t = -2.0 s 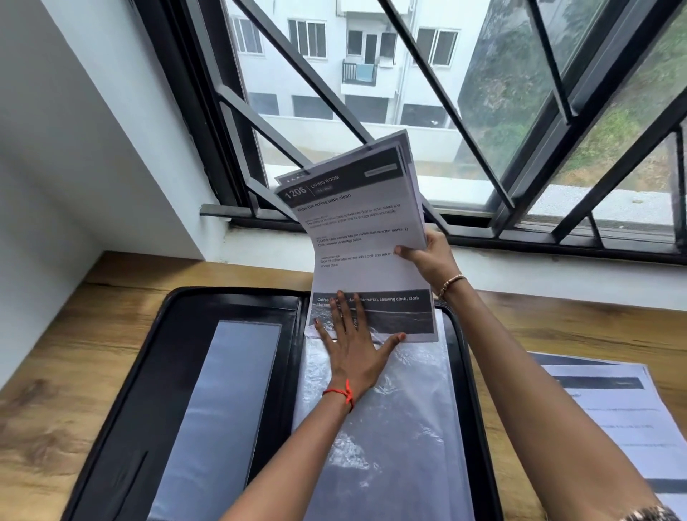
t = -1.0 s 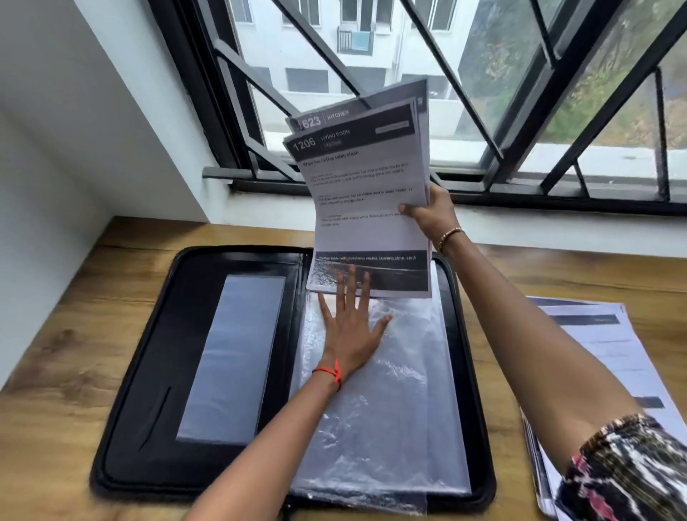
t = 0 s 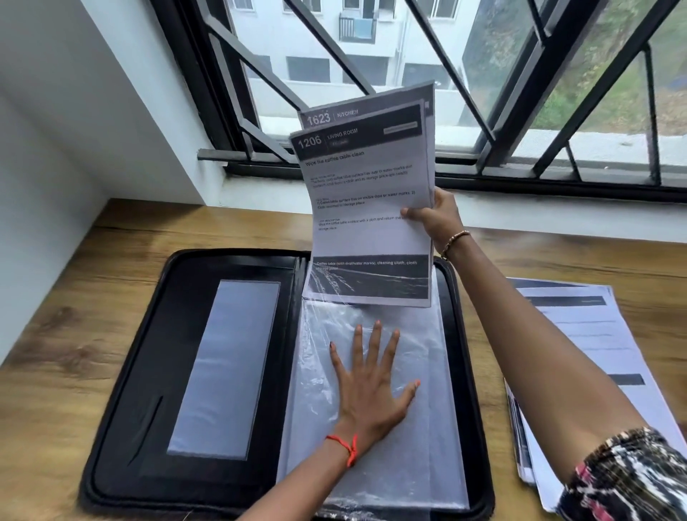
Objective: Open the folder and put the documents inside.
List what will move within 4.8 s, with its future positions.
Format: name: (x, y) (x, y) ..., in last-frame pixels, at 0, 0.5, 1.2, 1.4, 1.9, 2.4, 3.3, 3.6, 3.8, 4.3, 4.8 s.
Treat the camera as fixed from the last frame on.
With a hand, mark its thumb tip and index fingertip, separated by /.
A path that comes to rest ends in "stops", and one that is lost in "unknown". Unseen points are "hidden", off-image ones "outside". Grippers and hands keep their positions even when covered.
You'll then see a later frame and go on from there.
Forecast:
printed sheets headed 1206 Living Room: (368, 204) (358, 186) (336, 166) (342, 140) (372, 84) (396, 241) (375, 230) (367, 239) (368, 228) (368, 195) (404, 164)
clear plastic sleeve: (365, 392) (378, 384) (378, 373) stops
left hand: (415, 381)/(394, 331) (413, 262)/(409, 261) (413, 251)/(411, 250) (393, 232)/(376, 215) (308, 127)/(281, 109) (339, 271)/(336, 263) (325, 241)/(318, 238) (323, 250)/(323, 239) (325, 245)/(322, 224) (325, 212)/(316, 192) (311, 257)/(318, 248)
right hand: (401, 218)/(404, 197) (388, 192)/(391, 175) (374, 167)/(373, 149) (379, 149)/(381, 132) (425, 105)/(436, 78) (421, 265)/(430, 251) (400, 245)/(407, 242) (397, 255)/(403, 253) (399, 245)/(404, 233) (390, 209)/(397, 194) (432, 182)/(442, 164)

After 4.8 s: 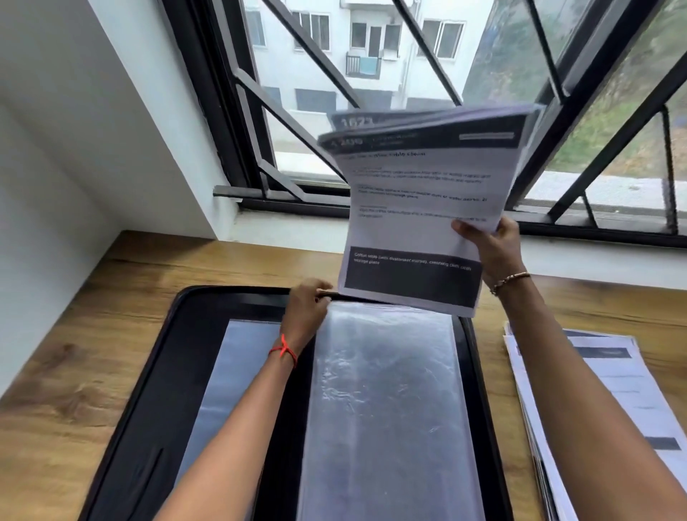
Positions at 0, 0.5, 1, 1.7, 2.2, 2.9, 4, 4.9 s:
printed sheets headed 1206 Living Room: (422, 209) (435, 200) (410, 203) (388, 194) (378, 190) (352, 215) (342, 224) (347, 228)
left hand: (323, 298)/(330, 288) (346, 311)/(346, 306) (337, 307)/(341, 305) (334, 309)/(336, 308) (330, 310)/(333, 313) (330, 305)/(333, 305) (415, 305)/(421, 302) (421, 293)/(425, 294)
right hand: (450, 229)/(462, 212) (461, 224)/(468, 212) (437, 228)/(449, 209) (423, 213)/(427, 191) (413, 201)/(417, 175) (392, 217)/(389, 195) (371, 230)/(369, 213) (379, 235)/(383, 219)

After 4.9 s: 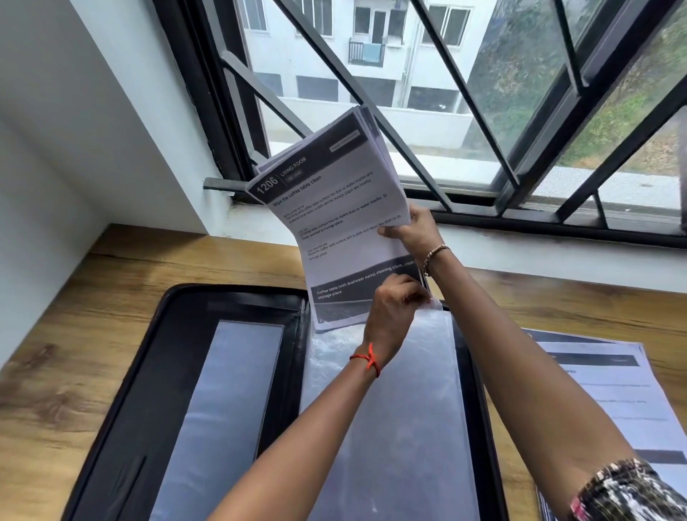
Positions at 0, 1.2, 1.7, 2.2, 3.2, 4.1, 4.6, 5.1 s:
printed sheets headed 1206 Living Room: (343, 226) (375, 261) (383, 289) (377, 287) (376, 311) (376, 330) (378, 333) (381, 369)
clear plastic sleeve: (384, 419) (388, 413) (379, 432) (379, 432) (379, 431) (385, 436) (382, 424) (382, 424)
left hand: (421, 297)/(424, 297) (426, 301)/(431, 298) (338, 262)/(332, 262) (331, 265)/(327, 257) (322, 286)/(322, 285) (440, 373)/(423, 337) (423, 360)/(406, 325) (418, 362)/(403, 323)
right hand: (377, 234)/(382, 217) (405, 278)/(409, 269) (411, 308)/(408, 292) (441, 333)/(441, 326) (434, 301)/(446, 296) (431, 302)/(436, 303) (360, 252)/(363, 246) (368, 270)/(363, 280)

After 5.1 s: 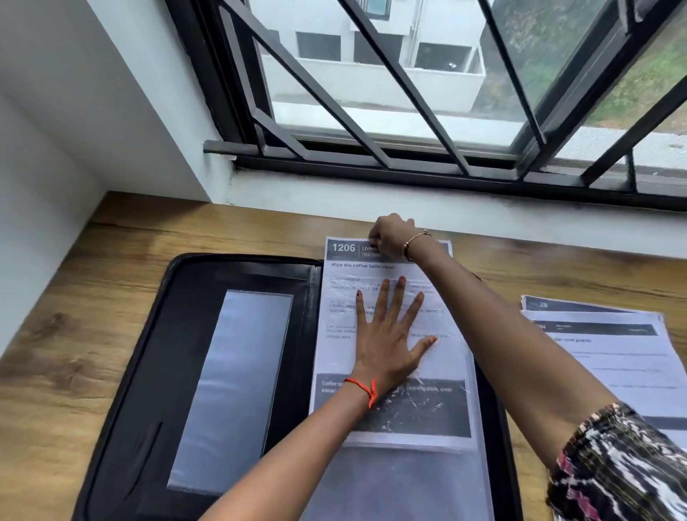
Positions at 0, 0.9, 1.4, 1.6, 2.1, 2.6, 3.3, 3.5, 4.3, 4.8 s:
printed sheets headed 1206 Living Room: (391, 338) (394, 403) (392, 402) (392, 402) (392, 402) (392, 402) (392, 402) (392, 402) (390, 409) (323, 384)
clear plastic sleeve: (395, 387) (395, 387) (395, 387) (395, 387) (395, 387) (395, 387) (398, 384) (395, 386) (395, 405) (324, 376)
left hand: (430, 332)/(414, 293) (422, 359)/(400, 301) (384, 359)/(368, 311) (373, 379)/(360, 332) (376, 374)/(361, 331) (361, 445)/(349, 381) (371, 430)/(357, 361) (369, 429)/(355, 360) (364, 436)/(351, 362) (289, 351)/(305, 326)
right hand: (379, 239)/(373, 249) (382, 287)/(383, 297) (373, 307)/(378, 274) (381, 369)/(396, 323) (390, 446)/(411, 381) (416, 479)/(459, 418) (464, 423)/(473, 434) (466, 426)/(473, 444) (443, 403)/(439, 398) (310, 353)/(305, 331)

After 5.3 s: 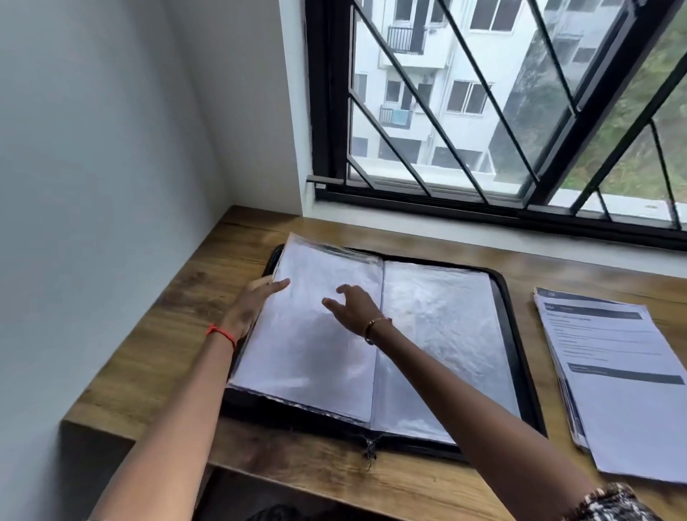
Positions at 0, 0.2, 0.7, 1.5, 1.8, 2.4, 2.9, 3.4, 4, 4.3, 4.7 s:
printed sheets with two thin dark bands: (625, 378) (625, 378) (625, 378) (625, 378) (625, 378) (611, 382) (616, 378) (579, 342) (477, 297) (474, 281) (495, 253)
left hand: (293, 281)/(292, 276) (304, 307)/(278, 283) (333, 331)/(317, 299) (341, 308)/(317, 297) (424, 326)/(406, 303) (558, 340)/(561, 341) (568, 344)/(564, 331) (556, 338)/(547, 315) (435, 298)/(438, 269) (405, 274)/(405, 267) (398, 274)/(399, 266)
right hand: (324, 298)/(339, 289) (334, 336)/(361, 305) (341, 342)/(361, 308) (425, 358)/(424, 324) (500, 373)/(507, 347) (654, 385)/(670, 386) (664, 373)/(672, 374) (628, 338)/(628, 331) (508, 303)/(503, 285) (505, 288)/(506, 269) (524, 259)/(523, 256)

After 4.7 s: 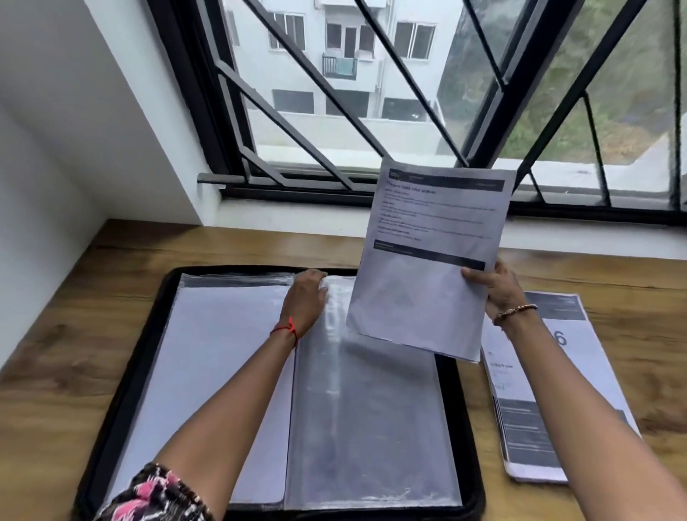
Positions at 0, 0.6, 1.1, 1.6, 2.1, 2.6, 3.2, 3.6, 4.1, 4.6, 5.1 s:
printed sheets with two thin dark bands: (429, 258) (432, 220) (404, 182) (339, 193) (319, 200) (330, 203) (362, 274) (361, 286) (363, 316) (366, 338) (369, 366)
left hand: (321, 289)/(323, 277) (315, 285)/(322, 285) (314, 293)/(321, 289) (313, 290)/(318, 288) (335, 281)/(336, 280) (380, 275)/(380, 276) (384, 272)/(384, 270) (380, 299)/(366, 269) (382, 301)/(368, 269) (375, 323)/(357, 304) (344, 345)/(326, 330)
right hand: (461, 272)/(461, 257) (460, 245)/(467, 226) (434, 202)/(444, 180) (374, 187)/(369, 169) (348, 197)/(340, 180) (361, 204)/(359, 190) (396, 271)/(387, 262) (401, 242)/(403, 239) (405, 266)/(417, 260) (357, 253)/(352, 260) (368, 283)/(358, 274)

